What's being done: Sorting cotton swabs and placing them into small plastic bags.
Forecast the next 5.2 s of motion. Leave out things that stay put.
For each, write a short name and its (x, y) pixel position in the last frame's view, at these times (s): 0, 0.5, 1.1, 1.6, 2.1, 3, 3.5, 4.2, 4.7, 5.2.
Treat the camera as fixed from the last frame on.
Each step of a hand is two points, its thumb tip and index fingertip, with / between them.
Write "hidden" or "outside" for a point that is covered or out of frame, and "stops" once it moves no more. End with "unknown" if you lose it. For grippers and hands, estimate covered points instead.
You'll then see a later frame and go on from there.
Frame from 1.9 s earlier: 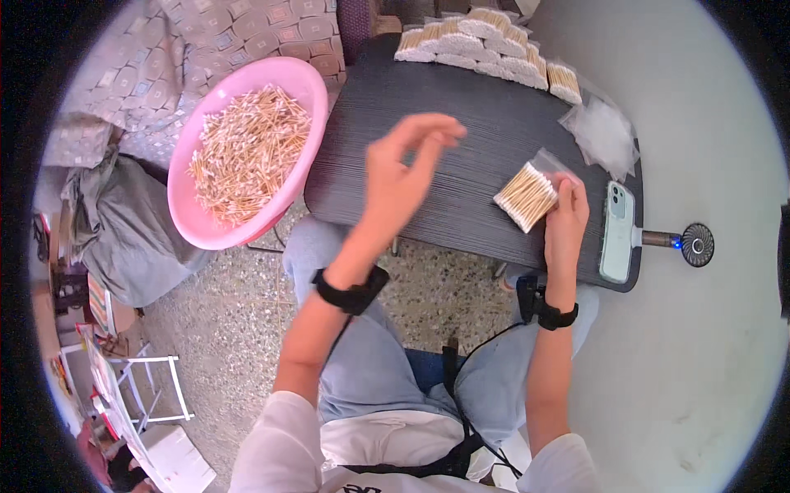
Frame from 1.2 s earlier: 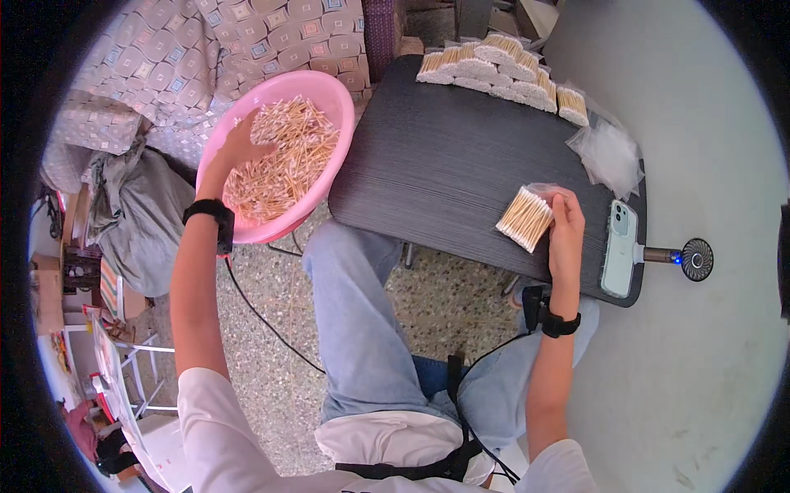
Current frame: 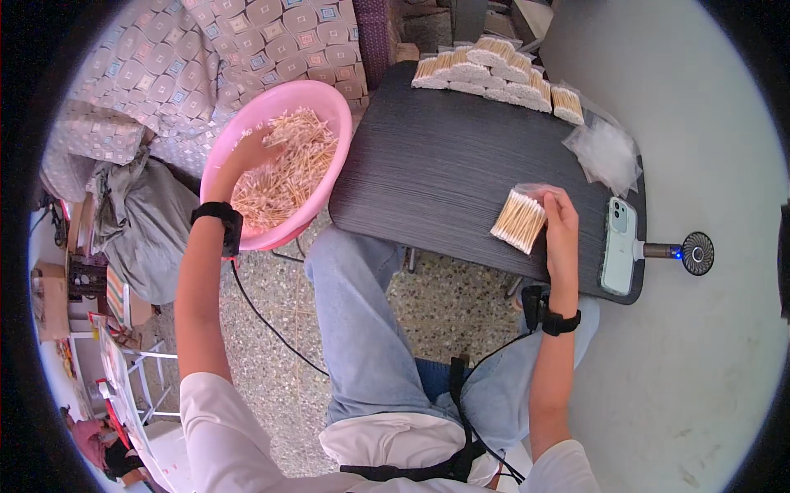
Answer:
small clear bag of cotton swabs: (521, 218) (518, 217) (518, 219) (517, 219) (515, 217) (514, 215) (438, 179) (426, 165) stops
handful of loose cotton swabs: (262, 138) (258, 115) (484, 95) (504, 130) (494, 128) stops
left hand: (284, 151)/(270, 129) (264, 128)/(256, 107) (484, 107)/(482, 79) (509, 144)/(518, 107) (449, 166)/(442, 122) (501, 199)/(500, 184) (436, 159)/(442, 147) (509, 144)/(509, 123) (553, 222)/(564, 215) (488, 191)/(496, 178)
right hand: (548, 192)/(535, 194) (546, 191)/(532, 192) (544, 191)/(531, 193) (542, 190)/(527, 192) (541, 190)/(528, 191) (536, 188)/(524, 188) (508, 187)/(515, 160) (501, 187)/(510, 160) (503, 186)/(512, 158) (502, 187)/(520, 162)

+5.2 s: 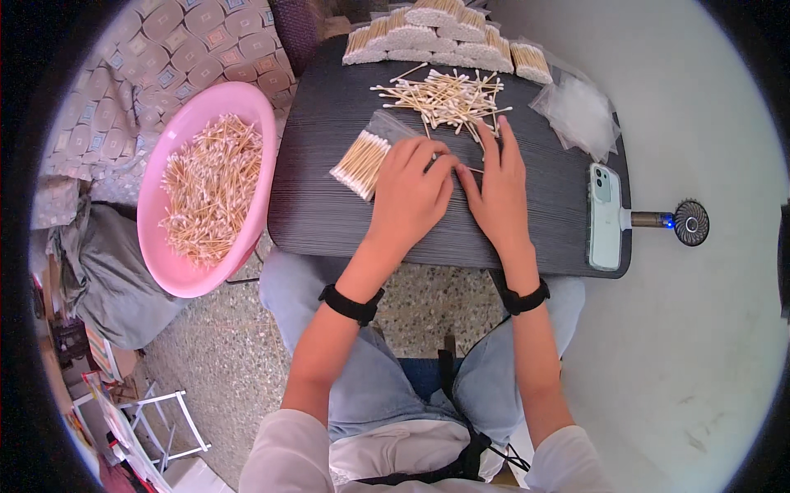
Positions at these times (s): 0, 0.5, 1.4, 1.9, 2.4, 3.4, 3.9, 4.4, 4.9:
small batch of cotton swabs: (479, 133) (469, 138) (494, 143) (491, 162) (488, 166) (480, 183) (498, 184) (496, 184) (484, 188)
left hand: (447, 174)/(455, 158) (462, 185)/(479, 159) (462, 167)/(471, 136) (465, 173)/(481, 145) (468, 181)/(490, 158) (443, 175)/(460, 158) (470, 182)/(479, 165) (457, 182)/(469, 168) (453, 176)/(467, 160)
right hand: (464, 165)/(482, 134) (471, 172)/(476, 139) (515, 174)/(512, 159) (506, 180)/(504, 162) (496, 173)/(500, 149) (489, 181)/(482, 163) (526, 175)/(522, 164) (521, 186)/(519, 175) (505, 189)/(502, 171)

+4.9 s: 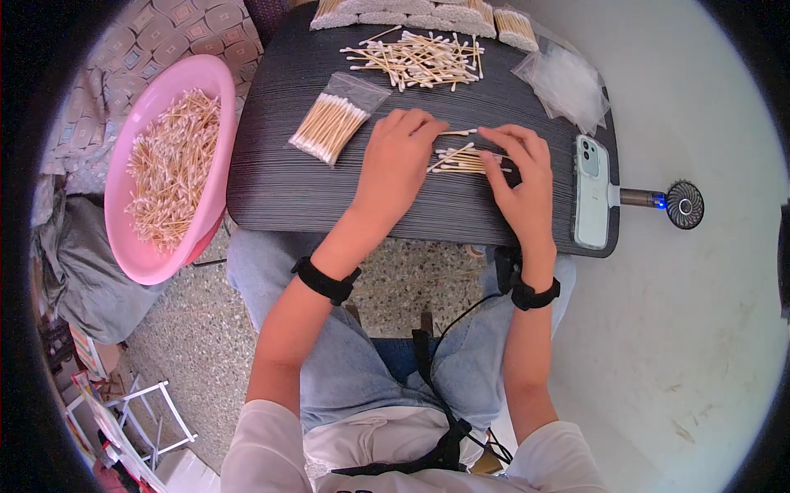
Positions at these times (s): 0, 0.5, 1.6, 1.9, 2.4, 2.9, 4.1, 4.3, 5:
left hand: (428, 143)/(444, 126) (435, 154)/(456, 133) (425, 150)/(425, 138) (434, 157)/(436, 145) (429, 149)/(432, 130) (415, 138)/(422, 109) (450, 155)/(458, 136) (451, 156)/(456, 141) (448, 156)/(464, 138)
right hand: (485, 158)/(482, 138) (464, 169)/(462, 148) (471, 157)/(468, 136) (475, 155)/(473, 135) (477, 148)/(475, 131) (494, 147)/(490, 131) (498, 157)/(499, 150) (495, 157)/(497, 149) (491, 152)/(488, 139)

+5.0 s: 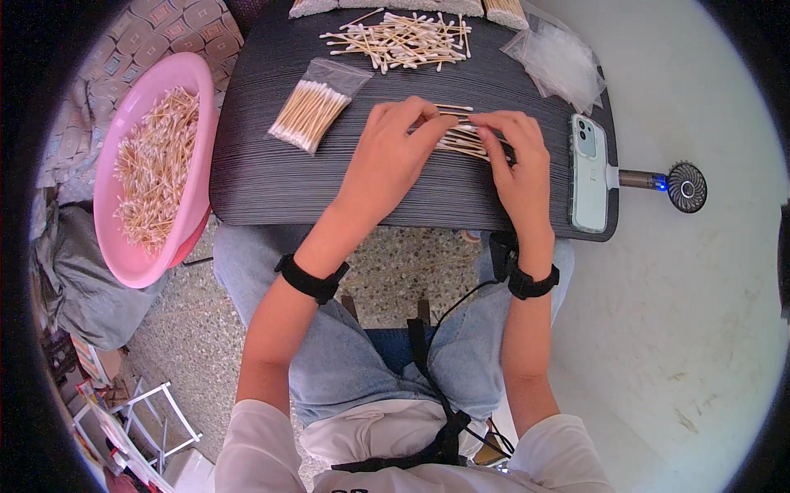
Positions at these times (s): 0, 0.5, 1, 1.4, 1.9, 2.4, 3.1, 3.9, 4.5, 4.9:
left hand: (435, 139)/(451, 119) (445, 137)/(451, 122) (437, 126)/(441, 99) (440, 131)/(450, 103) (441, 135)/(451, 99) (428, 130)/(437, 110) (444, 148)/(451, 126) (456, 175)/(459, 135) (457, 173)/(455, 126) (455, 171)/(455, 125)
right hand: (480, 133)/(477, 120) (474, 132)/(470, 120) (488, 126)/(487, 116) (506, 117)/(504, 114) (498, 109)/(494, 103) (497, 126)/(480, 103) (516, 136)/(520, 131) (500, 138)/(504, 128) (498, 146)/(497, 138) (497, 147)/(493, 136)

